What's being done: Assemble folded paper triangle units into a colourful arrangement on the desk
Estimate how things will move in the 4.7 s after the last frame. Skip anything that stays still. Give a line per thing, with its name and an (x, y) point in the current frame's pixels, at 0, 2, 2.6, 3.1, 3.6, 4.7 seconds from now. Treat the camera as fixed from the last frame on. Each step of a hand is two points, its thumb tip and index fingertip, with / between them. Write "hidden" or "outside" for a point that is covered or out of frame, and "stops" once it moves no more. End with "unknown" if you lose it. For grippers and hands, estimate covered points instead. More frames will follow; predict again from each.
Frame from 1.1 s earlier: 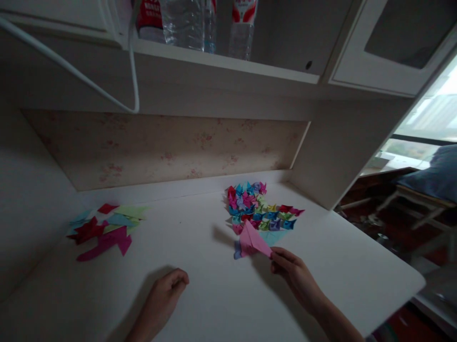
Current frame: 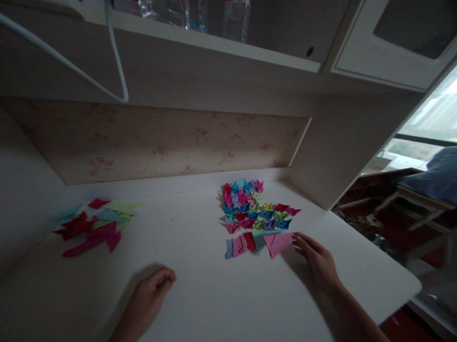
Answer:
light blue folded paper triangle: (109, 216) (109, 216) (109, 216) (109, 216) (107, 219) (174, 270)
right hand: (298, 238)/(294, 234) (288, 237)/(288, 238) (151, 238)/(148, 237) (110, 235)/(114, 234) (128, 220)/(124, 222) (195, 281)/(191, 271)

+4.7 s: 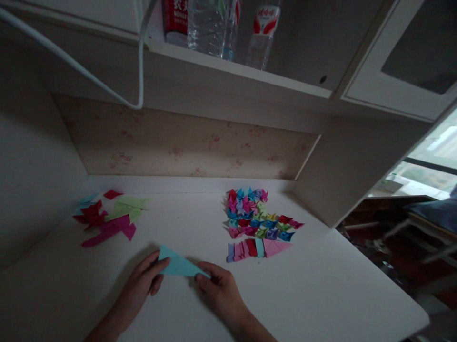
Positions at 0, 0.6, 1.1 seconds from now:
light blue folded paper triangle: (179, 264) (186, 259) (193, 257)
left hand: (171, 258)/(162, 267) (169, 271)/(174, 262) (174, 262)/(179, 257)
right hand: (199, 276)/(194, 267) (210, 261)/(210, 260) (215, 257)/(217, 250)

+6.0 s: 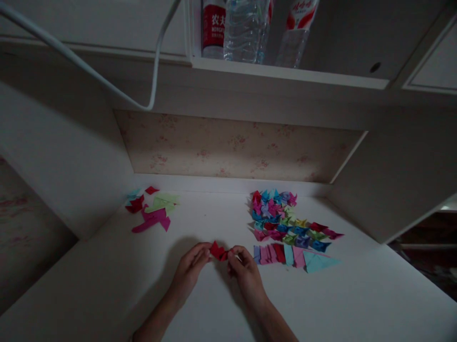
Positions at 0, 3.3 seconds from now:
red origami piece: (218, 252) (319, 227)
left hand: (210, 249)/(215, 247) (307, 217)/(309, 222)
right hand: (230, 252)/(231, 255) (235, 272)/(230, 268)

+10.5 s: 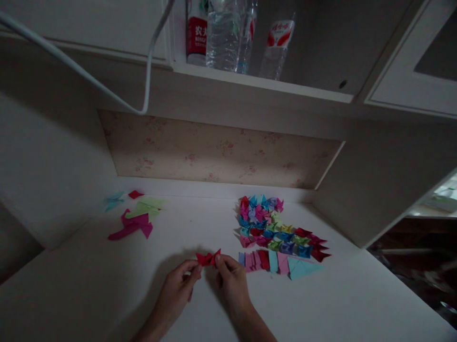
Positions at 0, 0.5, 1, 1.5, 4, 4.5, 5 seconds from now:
red origami piece: (208, 258) (206, 257) (206, 253) (201, 261) (244, 203) stops
left hand: (202, 265)/(203, 269) (199, 263)/(198, 271) (200, 262)/(199, 268) (197, 260)/(194, 258) (259, 224)/(262, 230) (178, 267)/(169, 278) (177, 270)/(169, 277)

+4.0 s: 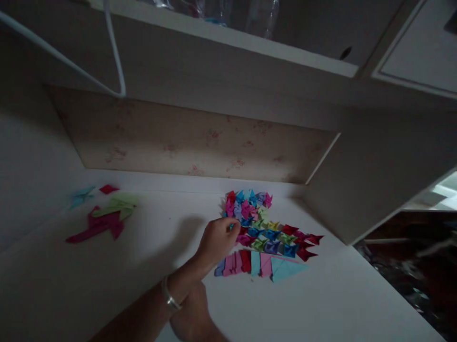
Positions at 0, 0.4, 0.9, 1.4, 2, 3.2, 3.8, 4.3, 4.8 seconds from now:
light green folded paper triangle: (126, 199) (126, 199) (126, 199) (122, 198) (128, 199) (164, 295) (294, 276) (290, 270) (290, 271)
left hand: (238, 225)/(242, 231) (142, 274)/(129, 288) (140, 278)/(128, 288) (146, 274)/(139, 291) (146, 278)/(133, 289) (151, 293)/(160, 279) (151, 295)/(162, 286) (152, 285)/(160, 284) (152, 285)/(160, 283)

